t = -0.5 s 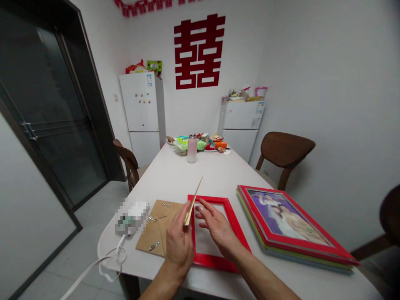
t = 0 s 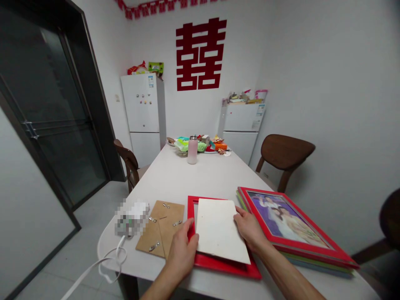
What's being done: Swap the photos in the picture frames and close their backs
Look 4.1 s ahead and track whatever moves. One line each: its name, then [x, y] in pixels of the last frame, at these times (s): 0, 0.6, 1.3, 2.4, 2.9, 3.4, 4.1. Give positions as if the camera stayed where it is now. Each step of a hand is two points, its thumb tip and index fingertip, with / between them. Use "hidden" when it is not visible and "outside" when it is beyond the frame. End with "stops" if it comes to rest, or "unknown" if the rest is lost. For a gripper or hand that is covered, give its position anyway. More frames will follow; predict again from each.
brown backing board with clips: [161, 228] [161, 228] [161, 228] [173, 218] [215, 227] stops
left hand: [196, 234]/[194, 218] [204, 253]/[204, 232] [200, 254]/[201, 233] [170, 250]/[167, 222] [213, 258]/[206, 229] [211, 255]/[207, 232] [215, 273]/[206, 238]
right hand: [233, 217]/[226, 205] [230, 212]/[226, 205] [223, 215]/[225, 211] [188, 247]/[183, 222] [235, 252]/[227, 233] [234, 253]/[225, 235] [223, 224]/[222, 225]

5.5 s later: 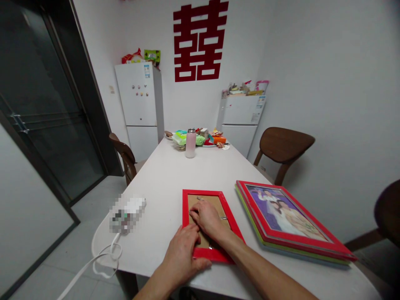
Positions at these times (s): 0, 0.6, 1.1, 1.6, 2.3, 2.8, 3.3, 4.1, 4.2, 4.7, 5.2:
red picture frame: [211, 224] [210, 223] [211, 221] [254, 201] [290, 205] [249, 192] [205, 178] [214, 178] [214, 178] [205, 176] [217, 191]
photo of couple in red dress and dark suit: hidden hidden hidden hidden [289, 205] [249, 191] [205, 177] [211, 173] [213, 172] [205, 175] [217, 191]
brown backing board with clips: [211, 221] [209, 223] [209, 220] [245, 192] hidden hidden hidden hidden hidden hidden hidden
red frame with purple wedding photo: [284, 212] [284, 212] [284, 212] [284, 212] [284, 212] [250, 218] [206, 198] [198, 175] stops
lime green picture frame: [296, 253] [296, 253] [296, 253] [296, 253] [296, 253] [250, 225] [207, 204] [208, 193] stops
left hand: [210, 266]/[203, 238] [211, 266]/[202, 244] [206, 256]/[201, 242] [247, 230]/[235, 217] [276, 223]/[264, 205] [231, 199]/[230, 196] [185, 183]/[185, 182] [221, 159]/[219, 154] [204, 152]/[220, 170] [198, 192]/[204, 196] [219, 213]/[221, 212]

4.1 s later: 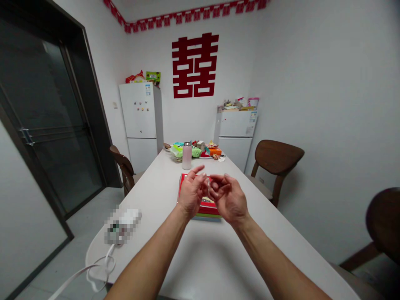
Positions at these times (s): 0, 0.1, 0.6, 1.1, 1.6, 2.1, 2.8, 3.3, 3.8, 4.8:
red picture frame: [200, 190] [200, 190] [197, 188] [205, 202] [230, 269] [210, 267] [209, 252] stops
photo of couple in red dress and dark suit: [199, 185] [199, 184] [197, 187] [206, 202] hidden hidden hidden hidden hidden hidden
brown backing board with clips: hidden hidden hidden hidden [230, 268] [210, 266] [209, 251] stops
left hand: [204, 173]/[205, 168] [192, 166]/[206, 182] [191, 203]/[197, 207] [207, 223]/[210, 222] outside outside outside/[233, 279] [187, 252]/[185, 230] [185, 248]/[185, 229] [186, 248]/[184, 230]
right hand: [221, 175]/[214, 174] [223, 169]/[216, 188] [198, 209]/[197, 200] [224, 203]/[223, 192] [263, 247]/[248, 227] [230, 247]/[222, 227] [227, 241]/[221, 231] [206, 224]/[204, 224] [193, 231]/[192, 226] [207, 263]/[204, 247]

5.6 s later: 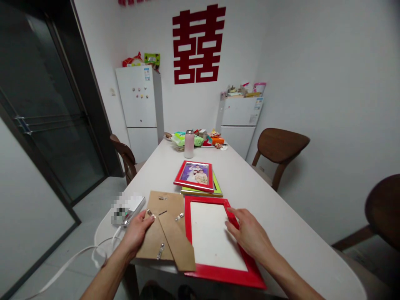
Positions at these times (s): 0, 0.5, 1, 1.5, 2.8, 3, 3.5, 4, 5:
red picture frame: [217, 236] [222, 237] [227, 237] [230, 238] [227, 236] stops
photo of couple in red dress and dark suit: [215, 234] [220, 236] [224, 231] [190, 227] [202, 207] [205, 218] [229, 231] [227, 232] [223, 234]
left hand: [159, 216]/[161, 213] [156, 222]/[152, 206] [247, 237]/[221, 200] [175, 218]/[170, 199] [198, 235]/[202, 211] [197, 221]/[195, 208] [209, 247]/[208, 224] [214, 258]/[211, 230] [161, 264]/[161, 226]
right hand: [227, 221]/[226, 210] [239, 224]/[237, 209] [237, 214]/[240, 197] [244, 219]/[242, 209] [209, 207]/[203, 199] [218, 215]/[214, 208] [240, 220]/[230, 206] [236, 217]/[228, 211] [185, 259]/[175, 227]

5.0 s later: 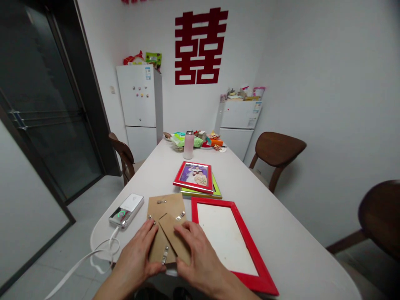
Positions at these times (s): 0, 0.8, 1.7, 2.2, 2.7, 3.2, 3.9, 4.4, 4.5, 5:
red picture frame: [226, 239] [223, 236] [223, 234] [223, 235] [224, 236] [225, 237] [226, 237] [227, 238] [228, 238] [269, 220]
brown backing board with clips: [168, 227] [223, 234] [223, 232] [224, 233] [224, 234] [225, 235] [225, 236] [228, 238] [230, 237] [264, 216]
left hand: [160, 266]/[160, 227] [223, 265]/[214, 235] [226, 290]/[213, 239] [227, 289]/[213, 240] [226, 292]/[213, 241] [225, 294]/[214, 239] [227, 291]/[213, 241] [240, 283]/[241, 267] [240, 286]/[242, 267] [270, 257]/[265, 243]
right hand: [185, 261]/[175, 228] [246, 267]/[233, 244] [237, 258]/[226, 245] [236, 281]/[222, 262] [238, 283]/[222, 260] [210, 233]/[203, 229] [212, 202]/[213, 204] [248, 217]/[243, 215] [256, 222]/[250, 218] [256, 232]/[241, 228]

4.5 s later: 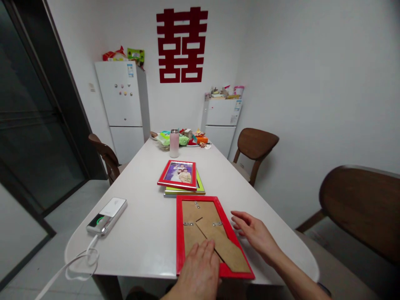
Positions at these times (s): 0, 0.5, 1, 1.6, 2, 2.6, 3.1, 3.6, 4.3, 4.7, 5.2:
red picture frame: [208, 232] [239, 213] [256, 210] [247, 210] stops
photo of couple in red dress and dark suit: hidden hidden [255, 208] [246, 208] [249, 209] stops
brown backing board with clips: [208, 232] [231, 210] hidden hidden hidden hidden hidden hidden hidden hidden hidden
red frame with purple wedding photo: [179, 173] [179, 173] [179, 173] [179, 173] [179, 172] [191, 206] [203, 236] [193, 234] stops
left hand: [218, 278]/[220, 259] [238, 247]/[235, 235] [241, 233]/[236, 210] [225, 227]/[222, 211] [181, 194]/[181, 192] [184, 209]/[184, 204] [198, 282]/[203, 251] [199, 287]/[199, 255] [192, 288]/[183, 240] stops
right hand: [233, 215]/[229, 211] [231, 224]/[218, 222] [267, 204]/[263, 200] [251, 200]/[249, 196] [187, 192]/[184, 183] [202, 204]/[200, 195] [222, 212]/[211, 207] [209, 219]/[206, 217] [208, 222]/[204, 220] [201, 239]/[194, 232] [188, 244]/[185, 245]

